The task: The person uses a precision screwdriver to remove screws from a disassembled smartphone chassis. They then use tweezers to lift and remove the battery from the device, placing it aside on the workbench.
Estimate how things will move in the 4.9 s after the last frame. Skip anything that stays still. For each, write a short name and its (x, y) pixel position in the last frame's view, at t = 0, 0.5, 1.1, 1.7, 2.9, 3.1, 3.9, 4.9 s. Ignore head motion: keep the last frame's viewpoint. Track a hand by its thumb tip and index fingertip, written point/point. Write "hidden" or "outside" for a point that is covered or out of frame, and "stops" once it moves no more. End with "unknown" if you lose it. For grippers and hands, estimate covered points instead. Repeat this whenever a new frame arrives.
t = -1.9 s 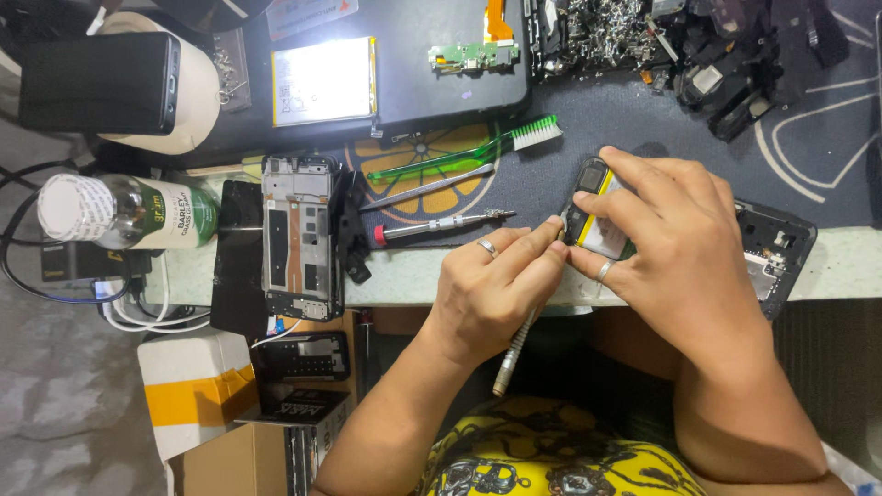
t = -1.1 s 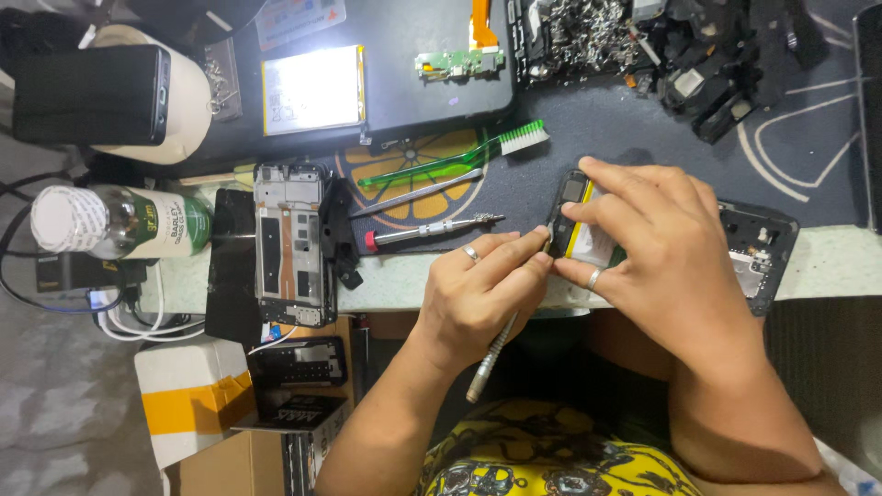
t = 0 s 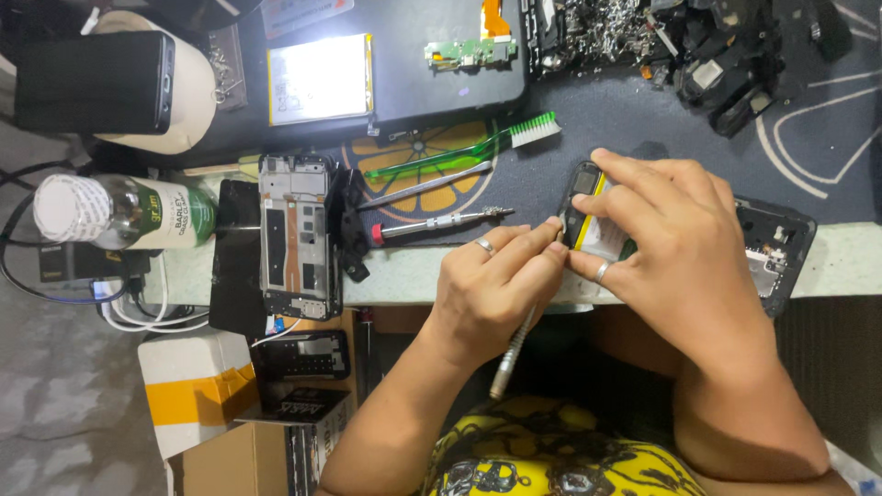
silver craft knife: (529, 311) (532, 312) (525, 313) (534, 313) (510, 296) (509, 293) (516, 300) (518, 302)

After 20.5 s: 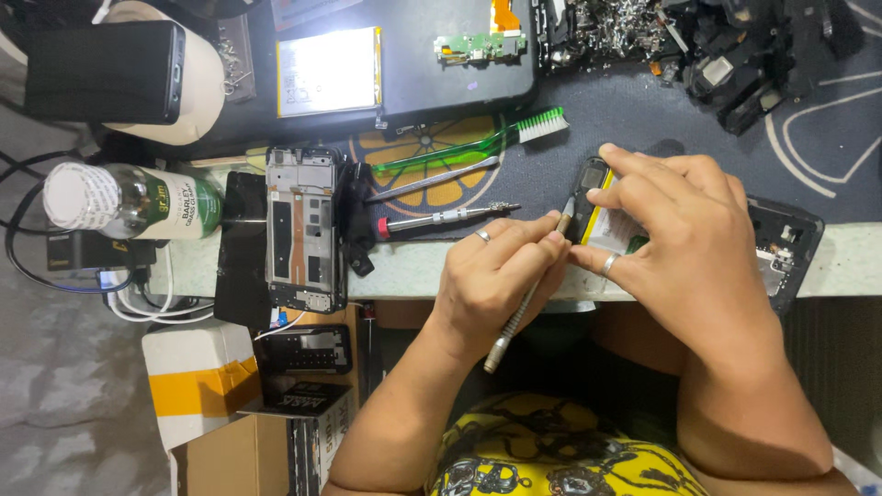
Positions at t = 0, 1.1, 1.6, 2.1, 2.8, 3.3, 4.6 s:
silver craft knife: (532, 285) (526, 279) (479, 268) (484, 267) (474, 274) (469, 264) (598, 233)
left hand: (563, 243)/(552, 240) (565, 233)/(551, 236) (534, 236)/(529, 227) (531, 243)/(524, 237) (527, 246)/(518, 240) (512, 241)/(502, 235) (603, 228)/(622, 182)
right hand: (581, 257)/(606, 199) (583, 257)/(602, 200) (578, 228)/(606, 194) (592, 206)/(589, 201) (622, 165)/(628, 163) (570, 307)/(585, 295) (678, 286)/(741, 235)

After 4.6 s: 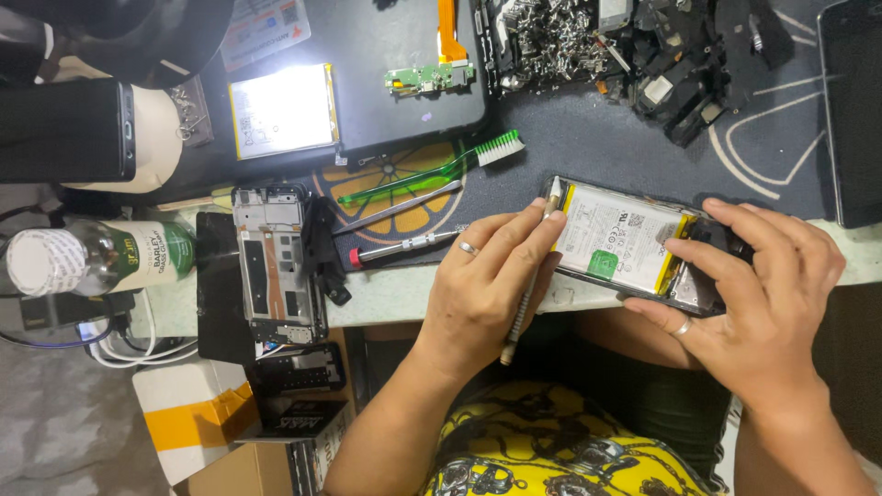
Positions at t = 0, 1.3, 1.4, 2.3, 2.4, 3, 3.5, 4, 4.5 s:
silver craft knife: (532, 270) (424, 228) (423, 225) (434, 202) stops
red-capped precision screwdriver: (423, 241) (423, 241) (423, 241) (447, 259) (455, 263) (465, 245) (493, 177) (500, 204) (506, 207)
opened smartphone with yellow-edged battery: (644, 248) (640, 251) (640, 251) (640, 251) (640, 251) (636, 244) (627, 214) (635, 203) (637, 206)
left hand: (547, 253)/(555, 213) (400, 240)/(397, 210) (392, 238)/(401, 200) (424, 274)/(444, 247) (430, 285)/(447, 263) (460, 259)/(415, 228) (478, 182)/(439, 146) (501, 207)/(472, 190) (512, 213)/(488, 188)
right hand: (629, 298)/(681, 246) (534, 390)/(530, 374) (523, 370)/(510, 355) (503, 264)/(483, 239) (510, 262)/(495, 240) (551, 286)/(559, 208) (542, 253)/(549, 177) (547, 245)/(553, 174) (546, 244)/(556, 175)

